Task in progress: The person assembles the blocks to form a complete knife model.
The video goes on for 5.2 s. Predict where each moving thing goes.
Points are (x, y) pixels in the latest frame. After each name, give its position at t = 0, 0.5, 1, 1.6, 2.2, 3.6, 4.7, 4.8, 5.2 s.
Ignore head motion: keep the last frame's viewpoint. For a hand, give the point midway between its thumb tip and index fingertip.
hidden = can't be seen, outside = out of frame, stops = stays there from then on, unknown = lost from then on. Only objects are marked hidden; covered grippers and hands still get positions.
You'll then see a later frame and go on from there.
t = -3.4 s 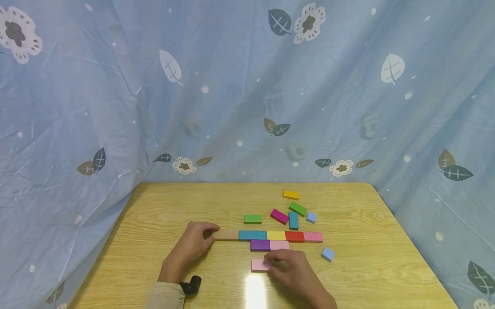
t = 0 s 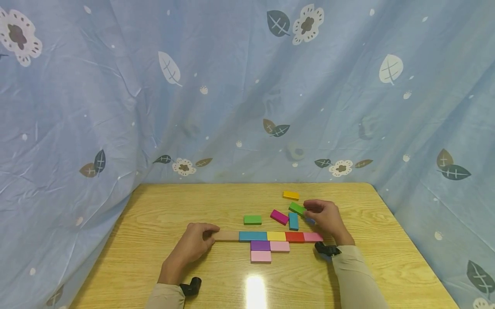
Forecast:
green rectangular block: (298, 209) (298, 209) (302, 209) (317, 222) (316, 243) (283, 255) stops
right hand: (306, 210) (304, 211) (310, 209) (326, 223) (326, 243) (290, 256) stops

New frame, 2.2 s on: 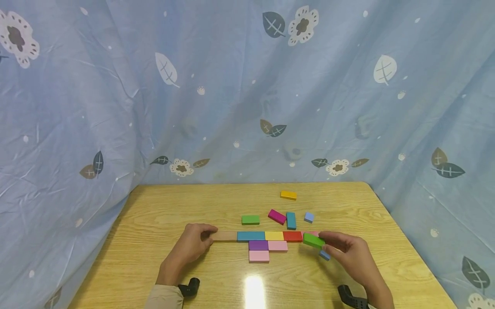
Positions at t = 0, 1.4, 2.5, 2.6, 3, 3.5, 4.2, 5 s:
green rectangular block: (313, 241) (280, 254) stops
right hand: (323, 242) (288, 255) (286, 256) (286, 257) (285, 256) (285, 255) (309, 204) (299, 191)

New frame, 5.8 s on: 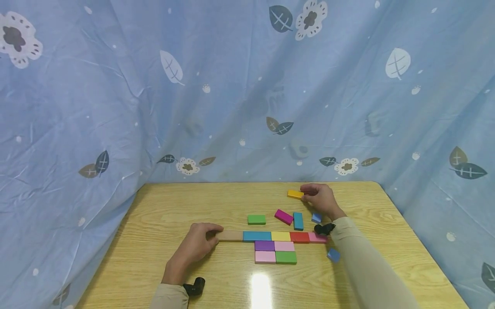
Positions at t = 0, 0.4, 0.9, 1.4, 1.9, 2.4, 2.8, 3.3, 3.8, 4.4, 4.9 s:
orange-yellow rectangular block: (295, 195) (303, 194) (320, 223) (301, 250) (273, 271) (270, 278) (266, 272) (267, 268) stops
left hand: (221, 237) (221, 237) (221, 237) (221, 237) (221, 238) (222, 237) (222, 237) (222, 236) (224, 232) (265, 266) (264, 272)
right hand: (303, 194) (312, 193) (329, 223) (310, 252) (281, 274) (275, 281) (270, 276) (269, 273) (271, 270) (320, 218) (319, 208)

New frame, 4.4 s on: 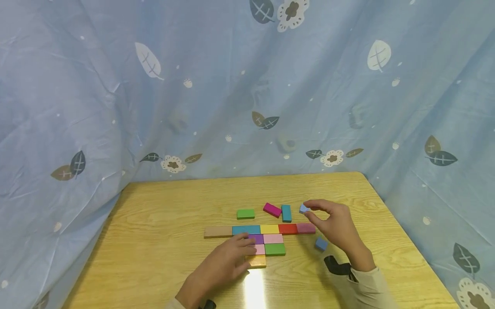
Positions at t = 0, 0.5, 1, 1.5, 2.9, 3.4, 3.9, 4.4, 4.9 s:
teal rectangular block: (286, 213) (286, 213) (286, 213) (290, 211) (302, 209) (314, 216) (313, 237) (296, 255) (280, 260)
left hand: (254, 260) (254, 266) (253, 266) (254, 266) (255, 265) (255, 268) (251, 270) (253, 269) (255, 267)
right hand: (307, 211) (306, 201) (291, 204) (292, 206) (310, 209) (322, 217) (323, 239) (304, 255) (287, 261)

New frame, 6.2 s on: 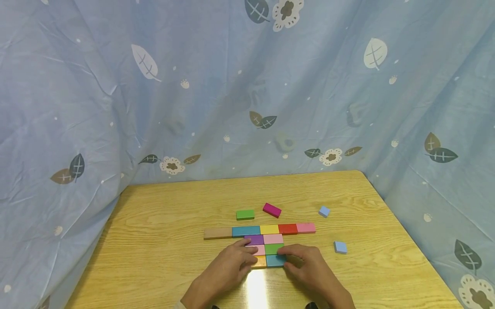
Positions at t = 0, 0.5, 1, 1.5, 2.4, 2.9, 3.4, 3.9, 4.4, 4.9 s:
magenta rectangular block: (271, 209) (271, 209) (271, 209) (271, 209) (271, 209) (272, 210) (275, 209) (301, 215) (317, 232) (299, 235)
left hand: (256, 267) (259, 263) (275, 264) stops
right hand: (283, 262) (286, 256) (299, 225) (294, 211) (279, 210) (278, 212) (282, 209) (310, 217) (326, 233) (307, 235)

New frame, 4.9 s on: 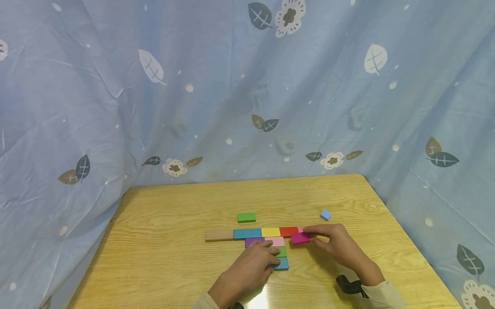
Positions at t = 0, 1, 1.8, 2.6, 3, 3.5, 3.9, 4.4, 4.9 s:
right hand: (309, 238) (301, 242) (300, 242) (293, 242) (293, 243) (289, 232) (273, 212) (257, 209) (252, 215)

